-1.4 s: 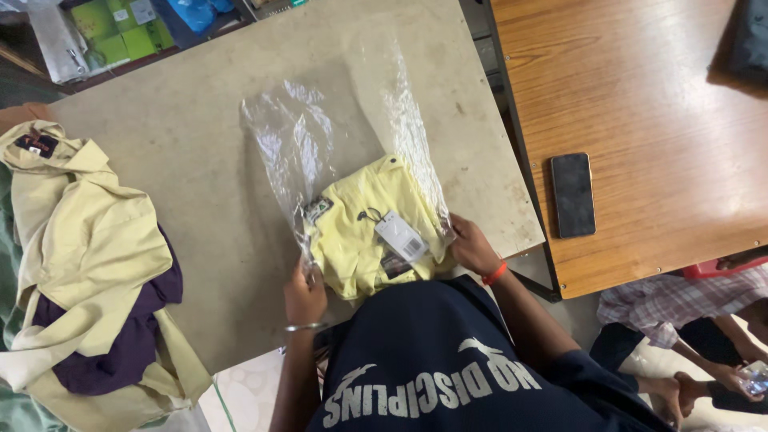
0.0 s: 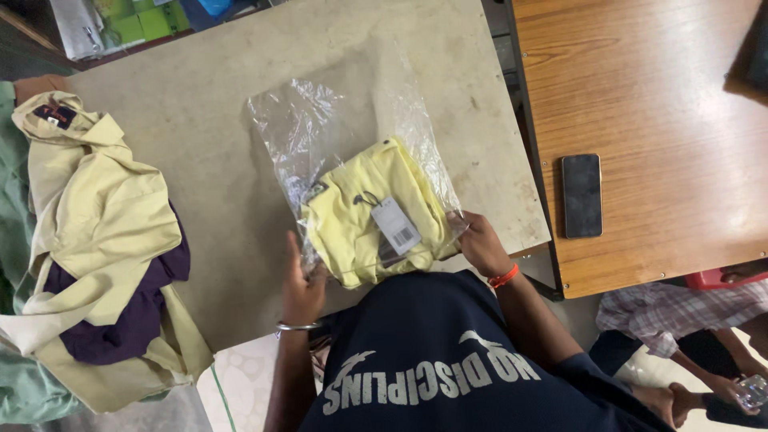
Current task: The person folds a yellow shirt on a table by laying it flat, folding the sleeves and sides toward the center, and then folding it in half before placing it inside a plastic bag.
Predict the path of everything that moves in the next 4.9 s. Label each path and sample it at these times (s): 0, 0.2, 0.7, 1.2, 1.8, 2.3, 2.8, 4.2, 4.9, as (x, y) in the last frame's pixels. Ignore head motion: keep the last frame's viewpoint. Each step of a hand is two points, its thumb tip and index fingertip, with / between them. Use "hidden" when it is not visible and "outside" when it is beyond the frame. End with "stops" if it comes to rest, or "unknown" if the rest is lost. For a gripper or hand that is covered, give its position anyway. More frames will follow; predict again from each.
folded yellow shirt: (374, 216) (374, 225) (380, 268) (359, 188) (402, 167) (347, 186) (356, 189) (351, 181) (356, 210)
clear plastic bag: (356, 168) (363, 185) (372, 223) (393, 205) (435, 163) (334, 160) (342, 150) (342, 158) (350, 179)
left hand: (322, 266)/(295, 236) (307, 261)/(271, 225) (257, 283)/(236, 239) (358, 381)/(368, 296) (384, 230)/(373, 189) (370, 232)/(352, 201) (342, 173)/(316, 143) (375, 218)/(342, 187) outside
right hand: (450, 219)/(439, 224) (466, 209)/(451, 211) (488, 219)/(497, 238) (516, 98)/(515, 135) (476, 263)/(458, 241) (410, 219)/(417, 180) (363, 180)/(361, 141) (381, 232)/(374, 196) (396, 261)/(390, 226)

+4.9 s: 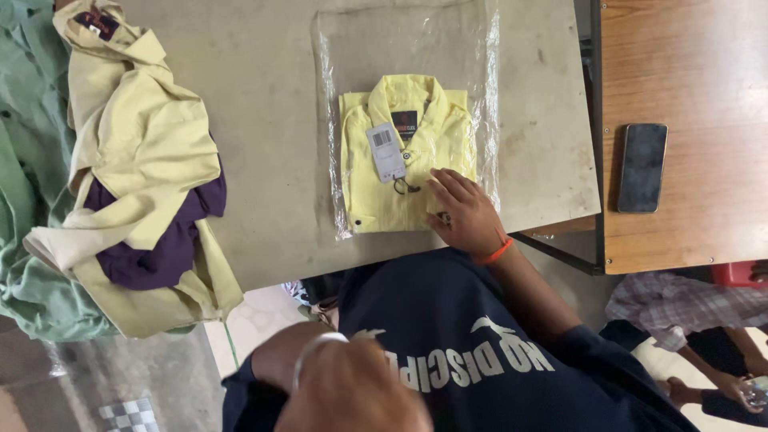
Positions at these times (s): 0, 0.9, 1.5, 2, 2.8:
folded yellow shirt: (404, 158) (404, 158) (404, 158) (404, 158) (355, 170)
clear plastic bag: (406, 122) (406, 122) (406, 122) (406, 122) (388, 147)
left hand: (407, 379)/(422, 369) outside (366, 217)/(365, 234) (388, 232)/(373, 261) (328, 213)/(320, 204)
right hand: (431, 216)/(432, 179) (417, 214)/(417, 178) (416, 214)/(416, 181) (483, 169)/(502, 142) (444, 204)/(436, 196)

